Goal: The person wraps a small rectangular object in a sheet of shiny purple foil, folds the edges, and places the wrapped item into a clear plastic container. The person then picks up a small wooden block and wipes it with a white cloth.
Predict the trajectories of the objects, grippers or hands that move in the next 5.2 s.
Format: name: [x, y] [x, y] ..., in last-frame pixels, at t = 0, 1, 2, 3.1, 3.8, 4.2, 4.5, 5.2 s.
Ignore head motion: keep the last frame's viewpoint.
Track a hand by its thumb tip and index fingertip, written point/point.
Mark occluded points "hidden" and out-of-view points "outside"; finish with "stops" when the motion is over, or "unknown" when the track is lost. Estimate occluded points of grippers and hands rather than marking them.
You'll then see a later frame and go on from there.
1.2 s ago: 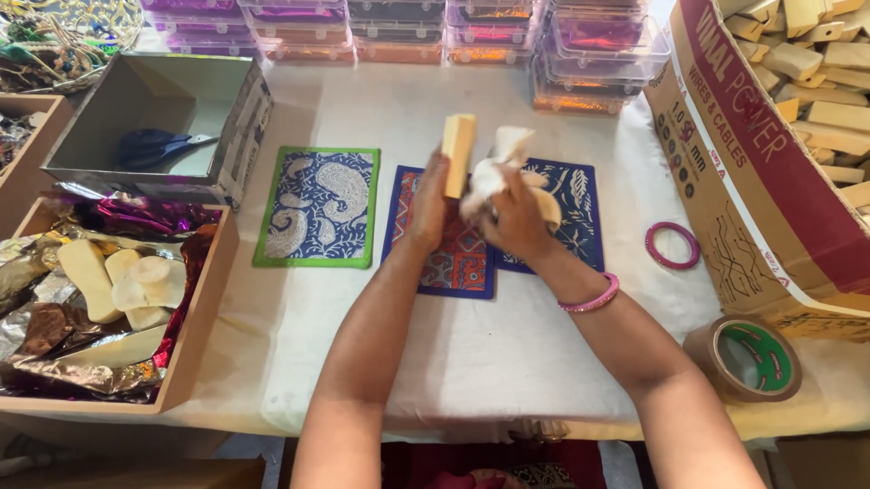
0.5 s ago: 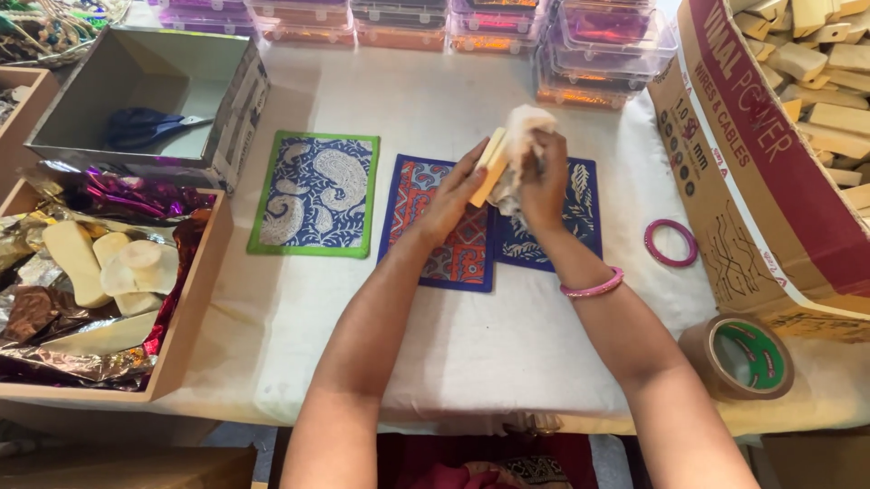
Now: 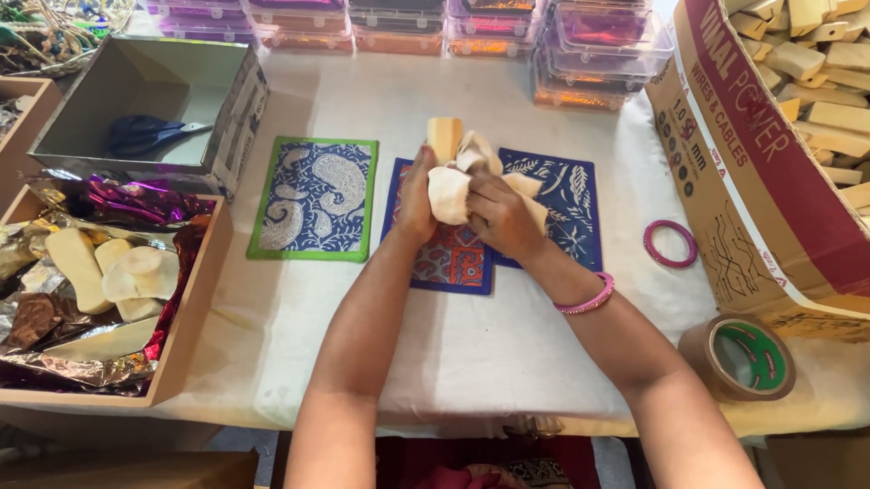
small pale wooden block: [444, 153] [455, 164] [453, 151] hidden [461, 193] [464, 174] [465, 178] [443, 160]
white cloth: [459, 183] [482, 170] [456, 179] [472, 170] [478, 168] [475, 179] [485, 181] [463, 192]
left hand: [424, 149]/[442, 140] [445, 151]/[448, 128] [446, 151]/[474, 150] [459, 164]/[476, 158] [456, 160]/[473, 143] [457, 162]/[473, 141] [455, 158]/[466, 138] [430, 150]/[457, 147]
right hand: [471, 210]/[462, 198] [474, 192]/[477, 183] [472, 208]/[467, 191] [468, 195]/[471, 180] [484, 192]/[476, 172] [476, 202]/[482, 170] [483, 203]/[482, 188] [460, 227]/[444, 215]

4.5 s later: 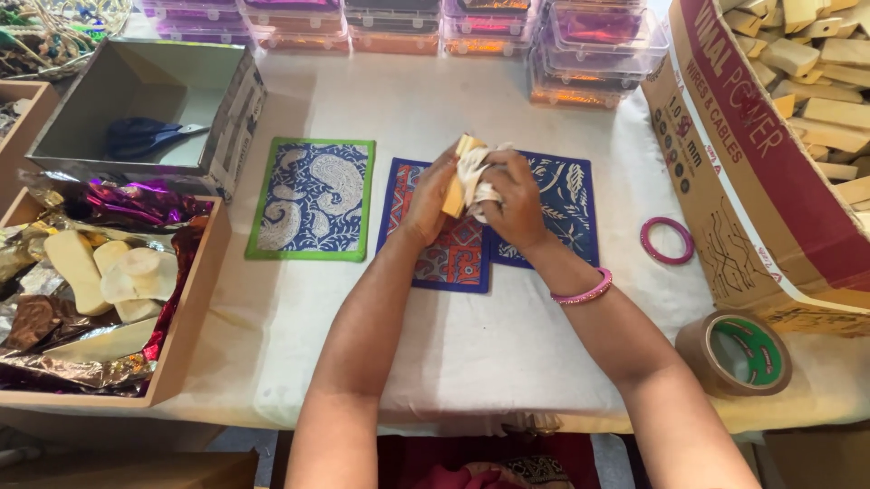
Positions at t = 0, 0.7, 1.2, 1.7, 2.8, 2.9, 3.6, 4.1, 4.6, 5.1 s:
small pale wooden block: [461, 175] [439, 158] [427, 156] [448, 162] [461, 190] [463, 157] [461, 160] [451, 155] [469, 188] [459, 187]
white cloth: [480, 178] [458, 189] [456, 187] [494, 167] [481, 161] [457, 183] [463, 185] [456, 188] [492, 172] [496, 173]
left hand: [450, 155]/[461, 135] [425, 147]/[452, 144] [412, 146]/[439, 137] [438, 156]/[422, 137] [455, 167]/[474, 146] [442, 160]/[465, 146] [441, 160]/[462, 139] [427, 155]/[445, 134] [477, 207]/[438, 123] [459, 209]/[445, 132]
right hand: [479, 200]/[477, 185] [456, 225]/[440, 213] [455, 221]/[442, 193] [475, 176]/[485, 154] [473, 191]/[466, 167] [458, 203]/[450, 183] [461, 205]/[459, 198] [454, 213]/[450, 201] [490, 184]/[485, 169] [482, 190]/[475, 176]

